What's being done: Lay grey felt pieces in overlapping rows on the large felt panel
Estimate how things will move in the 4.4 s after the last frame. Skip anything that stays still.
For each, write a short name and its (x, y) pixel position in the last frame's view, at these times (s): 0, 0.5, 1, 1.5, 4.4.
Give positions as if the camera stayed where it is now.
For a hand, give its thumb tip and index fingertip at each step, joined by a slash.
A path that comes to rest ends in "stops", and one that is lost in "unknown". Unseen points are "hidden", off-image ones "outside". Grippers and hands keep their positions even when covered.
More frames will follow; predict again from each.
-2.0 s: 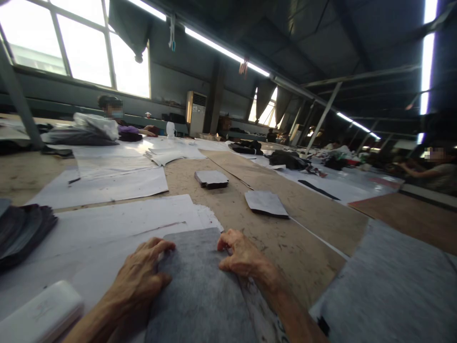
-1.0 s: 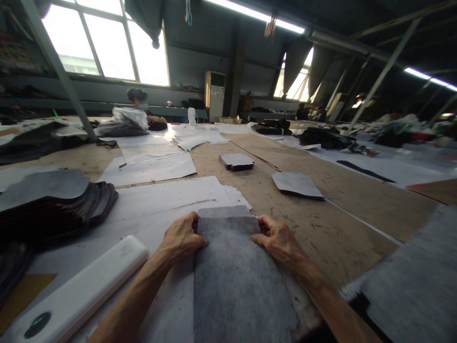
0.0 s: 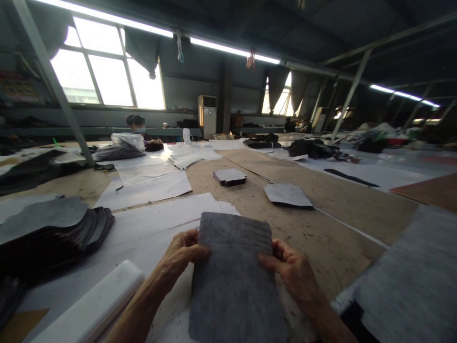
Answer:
fanned bunch of grey felt pieces: (234, 281) (242, 283) (241, 285) (242, 287) hidden
left hand: (210, 249)/(209, 247) (217, 245)/(219, 239) stops
right hand: (259, 255)/(260, 250) (268, 251)/(267, 244) (270, 261)/(265, 244) (272, 261)/(263, 243) unknown

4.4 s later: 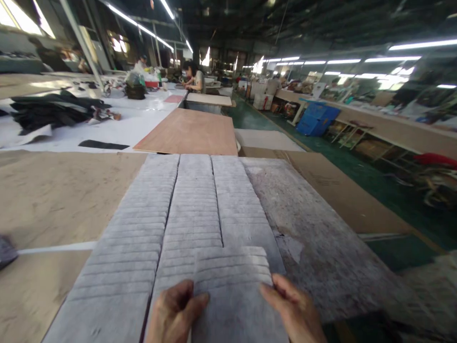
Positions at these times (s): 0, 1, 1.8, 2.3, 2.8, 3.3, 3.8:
fanned bunch of grey felt pieces: (236, 305) (262, 278) (262, 281) (263, 278) (262, 281) stops
right hand: (261, 281)/(261, 294) (275, 251)/(278, 261) (276, 250)/(281, 250) (277, 252)/(277, 245) (276, 256)/(279, 252) (278, 252)/(282, 264) (278, 253)/(283, 265)

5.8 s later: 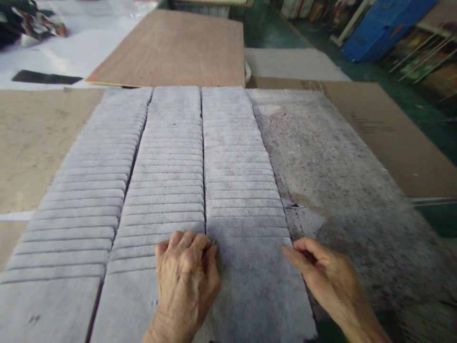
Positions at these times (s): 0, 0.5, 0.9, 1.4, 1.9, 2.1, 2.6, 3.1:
fanned bunch of grey felt pieces: (257, 278) (242, 282) stops
left hand: (210, 246)/(211, 254) (166, 285)/(172, 256) outside/(198, 297) outside/(204, 298) outside/(194, 297) outside/(194, 297) outside/(199, 301) outside/(194, 305)
right hand: (286, 244)/(292, 259) (265, 282)/(260, 251) (238, 304)/(221, 286) (243, 302)/(213, 293) (247, 304)/(210, 299) (239, 308)/(211, 297) (239, 306)/(209, 290) (241, 305)/(210, 289)

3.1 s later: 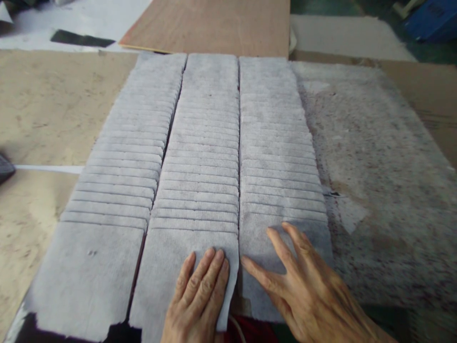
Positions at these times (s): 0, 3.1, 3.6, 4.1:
left hand: (220, 312)/(232, 268) outside outside unknown

